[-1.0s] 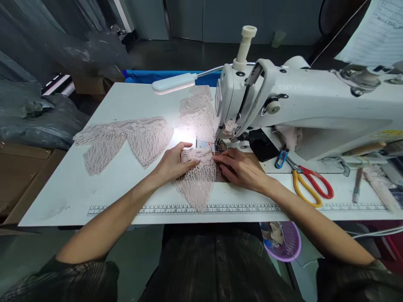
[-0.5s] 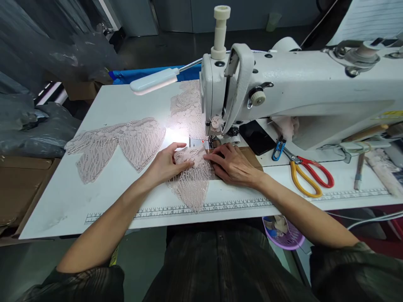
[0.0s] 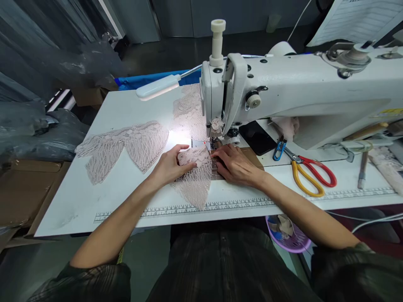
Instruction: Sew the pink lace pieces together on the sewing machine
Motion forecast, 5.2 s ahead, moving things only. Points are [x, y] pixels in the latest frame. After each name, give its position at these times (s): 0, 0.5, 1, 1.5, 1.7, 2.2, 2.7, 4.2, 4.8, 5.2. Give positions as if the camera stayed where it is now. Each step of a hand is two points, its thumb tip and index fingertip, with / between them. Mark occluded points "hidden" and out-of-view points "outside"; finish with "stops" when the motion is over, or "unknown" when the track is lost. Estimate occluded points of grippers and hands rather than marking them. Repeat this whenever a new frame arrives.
left hand: [198, 165]/[188, 149] [197, 169]/[188, 149] [193, 159]/[190, 152] [193, 161]/[188, 150] [193, 161]/[188, 150] [196, 162]/[188, 150] [196, 163]/[188, 150] [206, 160]/[210, 149] stops
right hand: [218, 165]/[211, 159] [214, 163]/[206, 152] [214, 163]/[205, 153] [214, 163]/[205, 154] [215, 161]/[206, 152] [226, 158]/[215, 155] [220, 173]/[207, 171] [219, 166]/[208, 163] stops

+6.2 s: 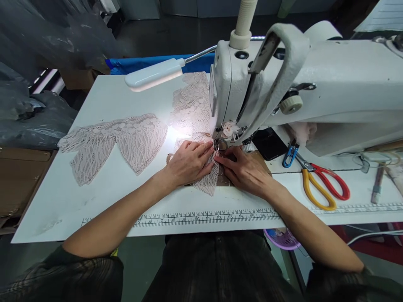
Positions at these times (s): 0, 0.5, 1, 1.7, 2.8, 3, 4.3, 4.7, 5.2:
pink lace piece: [204, 169] [204, 164] [204, 161] [203, 154] [204, 152] [206, 153] [204, 152] [201, 149] [199, 149]
left hand: [213, 164]/[214, 152] [210, 155]/[213, 145] [206, 143]/[207, 135] [208, 175]/[205, 179] [213, 177]/[211, 169] [208, 172]/[210, 172] [212, 179]/[211, 180] [210, 178]/[210, 181] [209, 175]/[212, 178]
right hand: [224, 167]/[214, 159] [225, 165]/[215, 157] [227, 165]/[215, 156] [221, 183]/[214, 172] [220, 168]/[216, 165] [229, 166]/[218, 159] [228, 167]/[214, 162] [227, 169]/[215, 165] [224, 168]/[215, 159]

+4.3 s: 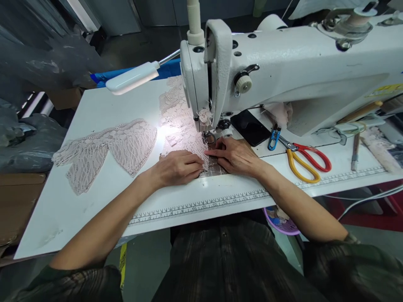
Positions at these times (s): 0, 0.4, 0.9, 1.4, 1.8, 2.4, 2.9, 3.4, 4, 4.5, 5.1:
pink lace piece: [193, 146] [189, 144] [188, 144] [187, 139] [187, 135] [186, 134] [185, 137] [185, 134] [182, 131] [182, 129] [180, 123]
left hand: [203, 169]/[202, 172] [201, 169]/[202, 172] [199, 166]/[204, 169] [201, 160]/[204, 159] [204, 154]/[204, 156] [203, 156]/[203, 157] [202, 158]/[202, 160] [204, 164]/[205, 161] [201, 162]/[203, 156] [202, 163]/[202, 152] [204, 163]/[203, 144]
right hand: [218, 158]/[205, 155] [217, 160]/[206, 157] [215, 159]/[206, 152] [216, 157]/[205, 150] [216, 153]/[206, 145] [219, 155]/[206, 149] [218, 157]/[205, 154] [217, 159]/[206, 155] [215, 158]/[206, 150] [215, 157]/[206, 150] [216, 152]/[207, 146]

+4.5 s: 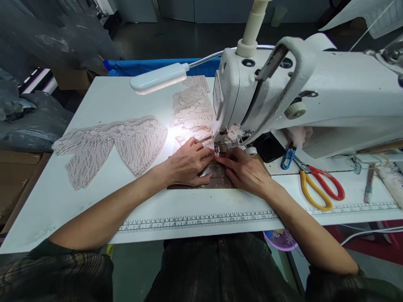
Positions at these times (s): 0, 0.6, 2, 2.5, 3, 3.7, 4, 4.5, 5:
pink lace piece: [195, 134] [195, 128] hidden [200, 125] stops
pink lace piece: [115, 138] [115, 138] [115, 138] [115, 138] [127, 145] outside [138, 205] [233, 213] [220, 171]
left hand: [212, 174]/[213, 161] [214, 174]/[214, 153] unknown
right hand: [226, 168]/[216, 159] [228, 164]/[219, 155] [229, 159]/[225, 148] [228, 163]/[223, 151] [202, 178]/[193, 172] [151, 166]/[142, 153] [117, 229]/[130, 234] [262, 214]/[246, 221] [263, 156]/[265, 171]

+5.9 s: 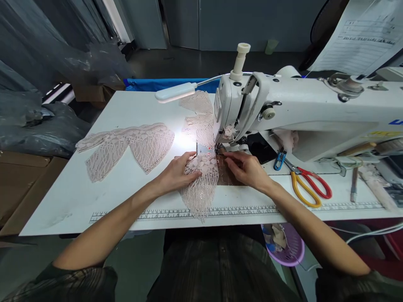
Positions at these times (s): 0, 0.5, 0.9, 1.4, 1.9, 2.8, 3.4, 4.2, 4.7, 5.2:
left hand: [204, 173]/[197, 153] [199, 176]/[196, 154] [200, 172]/[191, 151] [201, 171]/[192, 152] [200, 170]/[191, 152] [199, 173]/[191, 152] [193, 161]/[189, 146] [213, 169]/[214, 157] [211, 165]/[215, 153] [212, 165]/[217, 152]
right hand: [225, 163]/[219, 157] [218, 168]/[210, 158] [219, 167]/[211, 156] [218, 170]/[209, 159] [226, 164]/[214, 158] [221, 173]/[209, 167] [222, 177]/[210, 175] [223, 175]/[213, 171] [222, 173]/[214, 169] [223, 172]/[214, 168]

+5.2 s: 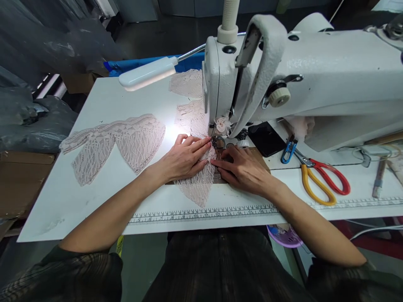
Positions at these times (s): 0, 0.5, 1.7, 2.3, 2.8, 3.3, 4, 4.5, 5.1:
pink lace piece: [198, 177] [198, 177] [202, 171] [203, 163] [205, 157] [200, 156] [200, 153] [199, 152] [198, 147]
left hand: [207, 162]/[213, 147] [207, 162]/[213, 146] [210, 162]/[211, 153] [209, 150]/[208, 141] [204, 170]/[207, 162] [205, 174]/[202, 174] [205, 176]/[212, 173] [209, 177]/[213, 175] [209, 173]/[213, 171]
right hand: [220, 171]/[211, 165] [219, 171]/[211, 164] [219, 164]/[212, 156] [219, 163]/[212, 154] [230, 157]/[221, 152] [212, 187]/[211, 173] [226, 181]/[213, 182] [230, 155]/[220, 156] [224, 165]/[213, 162]

